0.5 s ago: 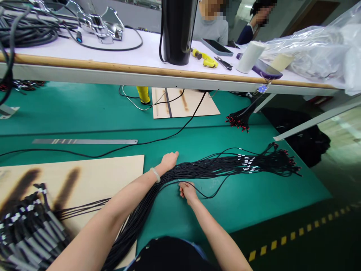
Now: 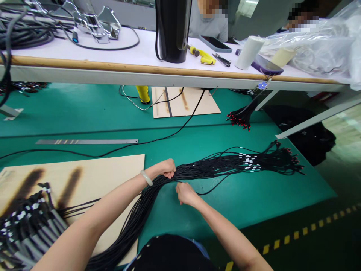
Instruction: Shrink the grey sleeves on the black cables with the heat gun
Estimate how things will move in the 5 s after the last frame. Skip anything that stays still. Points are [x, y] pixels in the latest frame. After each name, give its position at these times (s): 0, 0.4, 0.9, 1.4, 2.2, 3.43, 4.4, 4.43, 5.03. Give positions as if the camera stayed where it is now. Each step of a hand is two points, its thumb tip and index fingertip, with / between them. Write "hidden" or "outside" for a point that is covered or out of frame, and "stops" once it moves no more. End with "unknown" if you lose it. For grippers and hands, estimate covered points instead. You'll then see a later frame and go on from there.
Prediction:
right hand: [179, 192]/[179, 194] [181, 180]/[182, 185] [176, 172]/[179, 179] [171, 172]/[175, 175] [171, 172]/[175, 174] [180, 170]/[185, 172] [175, 176]/[176, 177] [175, 176]/[176, 177] [173, 172]/[176, 172]

